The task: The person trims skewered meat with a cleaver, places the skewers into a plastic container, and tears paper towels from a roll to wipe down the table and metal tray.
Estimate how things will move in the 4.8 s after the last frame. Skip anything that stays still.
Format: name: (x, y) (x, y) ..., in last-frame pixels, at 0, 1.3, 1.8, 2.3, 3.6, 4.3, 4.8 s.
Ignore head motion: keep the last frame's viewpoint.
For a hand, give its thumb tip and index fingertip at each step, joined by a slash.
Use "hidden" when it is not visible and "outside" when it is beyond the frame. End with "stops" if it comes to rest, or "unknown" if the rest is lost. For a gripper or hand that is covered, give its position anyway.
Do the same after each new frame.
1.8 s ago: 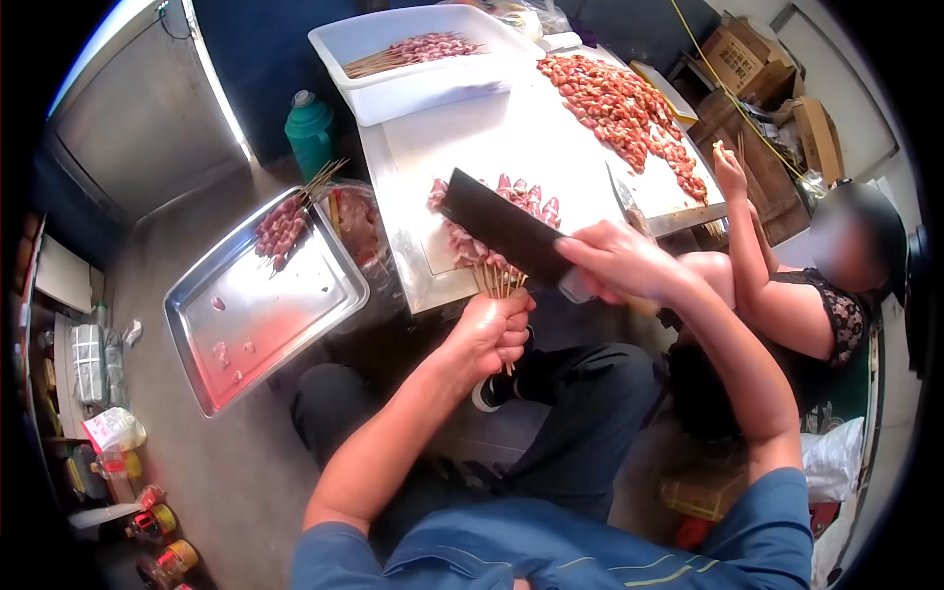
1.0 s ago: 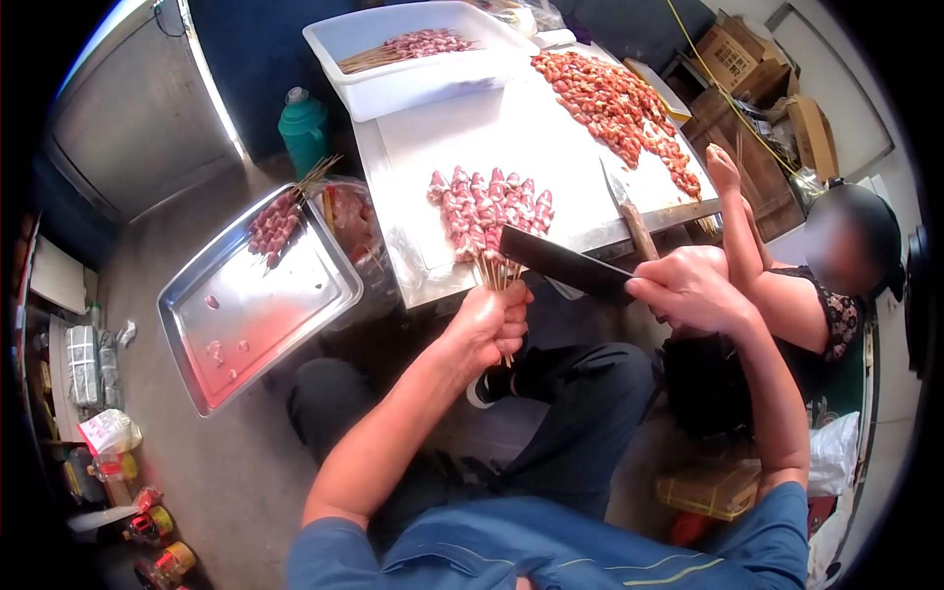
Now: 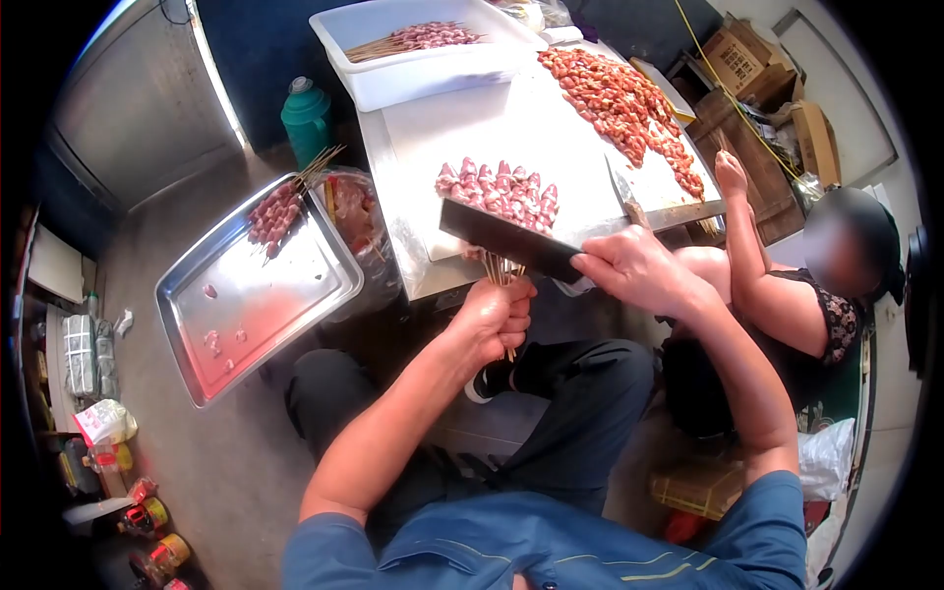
cleaver with wooden handle: (515, 240) (587, 262) (571, 233) (562, 202) (575, 207) (608, 218) (639, 230)
large bunch of meat skewers: (497, 198) (493, 217) (486, 213) (490, 212) (497, 211) (502, 210) (491, 163)
left hand: (531, 286)/(530, 292) (532, 280)/(535, 291) (532, 273)/(536, 285) (533, 274)/(538, 284) (538, 269)/(543, 283) (538, 274)/(544, 282) (500, 251)/(505, 263)
right hand: (584, 259)/(604, 271) (641, 283)/(657, 311) (618, 260)/(640, 288) (605, 224)/(621, 255) (617, 229)/(635, 259) (652, 242)/(669, 271) (656, 292)/(648, 316)

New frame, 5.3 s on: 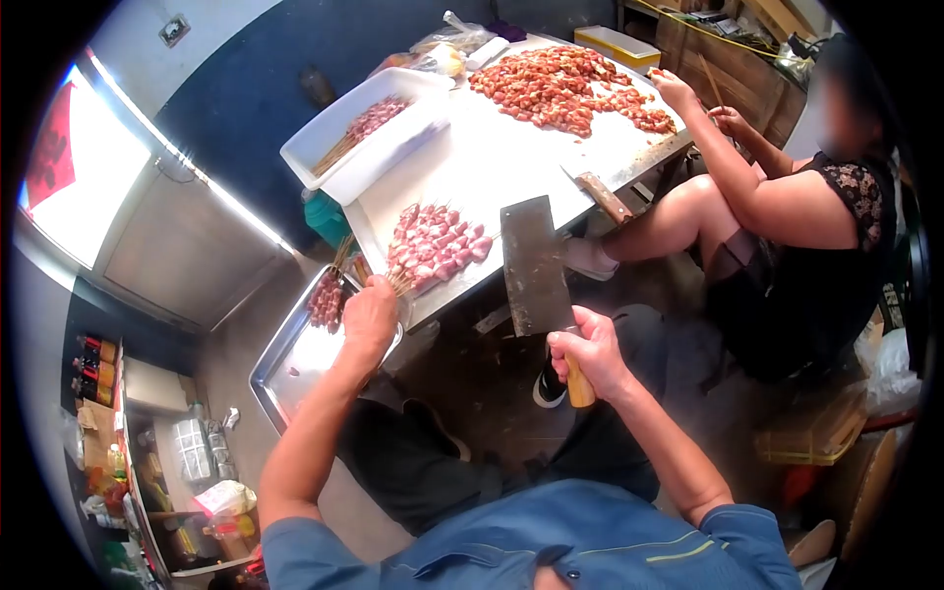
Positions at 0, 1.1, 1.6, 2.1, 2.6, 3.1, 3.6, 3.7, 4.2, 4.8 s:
cleaver with wooden handle: (537, 271) (500, 265) (487, 200) (491, 213) (505, 232) (510, 233) (484, 224) (509, 237) (490, 220) (480, 222)
left hand: (380, 299)/(374, 294) (445, 316)/(457, 326) (464, 311)/(469, 320) (467, 307)/(471, 315) (468, 299)/(472, 308) stops
right hand: (553, 332)/(555, 333) (530, 323)/(526, 321) (517, 245)/(522, 246) (532, 259)/(541, 265) (551, 279)/(553, 281) (554, 256)/(570, 264) (523, 245)/(544, 252) (554, 260)/(574, 269) (527, 241)/(545, 248) (518, 235)/(544, 246)

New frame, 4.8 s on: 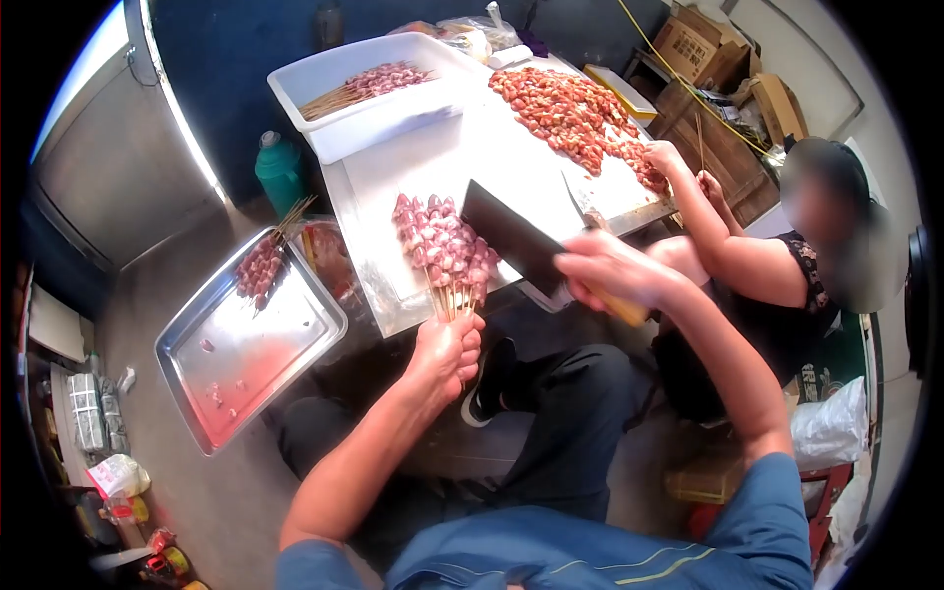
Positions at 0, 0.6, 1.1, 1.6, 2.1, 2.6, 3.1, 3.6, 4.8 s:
cleaver with wooden handle: (518, 239) (508, 226) (462, 190) (488, 186) (504, 213) (512, 237) (489, 228) (438, 205) (438, 199)
right hand: (560, 266)/(578, 284) (548, 250)/(570, 271) (500, 212)/(514, 235) (541, 216)/(556, 239) (558, 243)/(574, 267) (561, 257)/(587, 281) (538, 246)/(566, 266) (479, 225)/(507, 245) (479, 214)/(506, 233)

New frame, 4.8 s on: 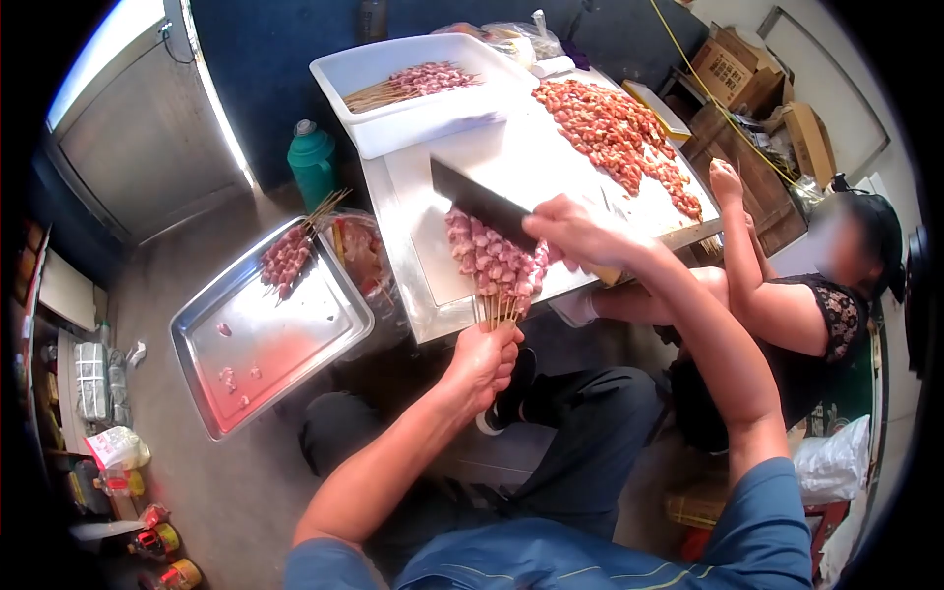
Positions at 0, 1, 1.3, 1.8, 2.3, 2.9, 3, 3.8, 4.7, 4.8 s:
cleaver with wooden handle: (488, 205) (555, 244) (498, 226) (493, 202) (541, 225) (572, 242) (543, 223) (547, 293) (548, 274) (518, 262)
right hand: (530, 225)/(553, 246) (619, 262)/(641, 286) (548, 251)/(568, 261) (550, 229)/(569, 249) (603, 251)/(625, 273) (630, 279)/(646, 306) (598, 263)/(613, 292) (599, 323)/(615, 343) (612, 303)/(631, 325) (582, 294)/(603, 314)

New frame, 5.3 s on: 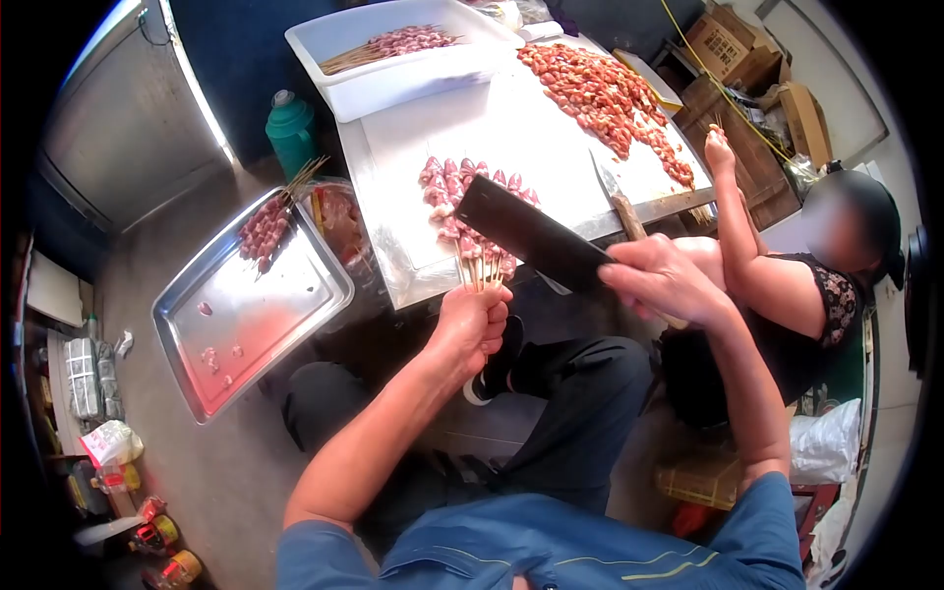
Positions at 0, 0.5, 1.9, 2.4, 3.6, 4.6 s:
cleaver with wooden handle: (537, 236) (563, 262) (514, 183) (532, 192) (539, 182) (579, 224)
right hand: (607, 271)/(628, 294) (628, 290)/(647, 310) (578, 232)/(595, 259) (596, 236)/(613, 263) (595, 229)/(609, 255) (630, 251)/(647, 281)

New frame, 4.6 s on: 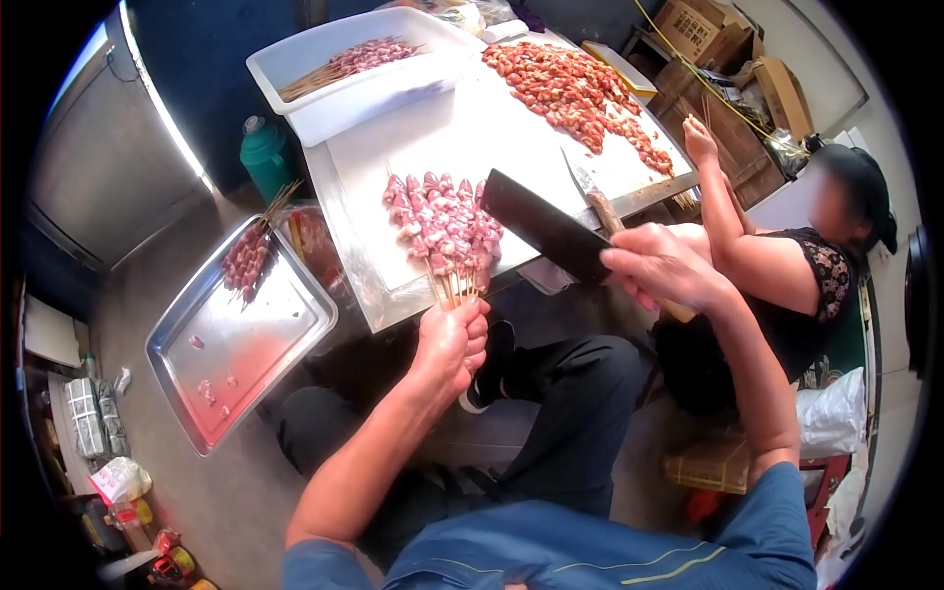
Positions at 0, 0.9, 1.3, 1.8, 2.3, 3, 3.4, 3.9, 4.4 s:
cleaver with wooden handle: (549, 229) (540, 225) (545, 178) (601, 236) (590, 304) (536, 304) (505, 286) (507, 286) (537, 283)
large bunch of meat skewers: hidden (441, 232) (443, 231) (440, 233) (374, 212) (341, 20) (364, 70) stops
right hand: (604, 252)/(626, 280) (585, 247)/(609, 271) (594, 225)/(606, 251) (640, 290)/(644, 317) (602, 368)/(598, 382) (557, 373)/(553, 380) (534, 362)/(527, 360) (532, 365)/(528, 367) (559, 354)/(547, 360)

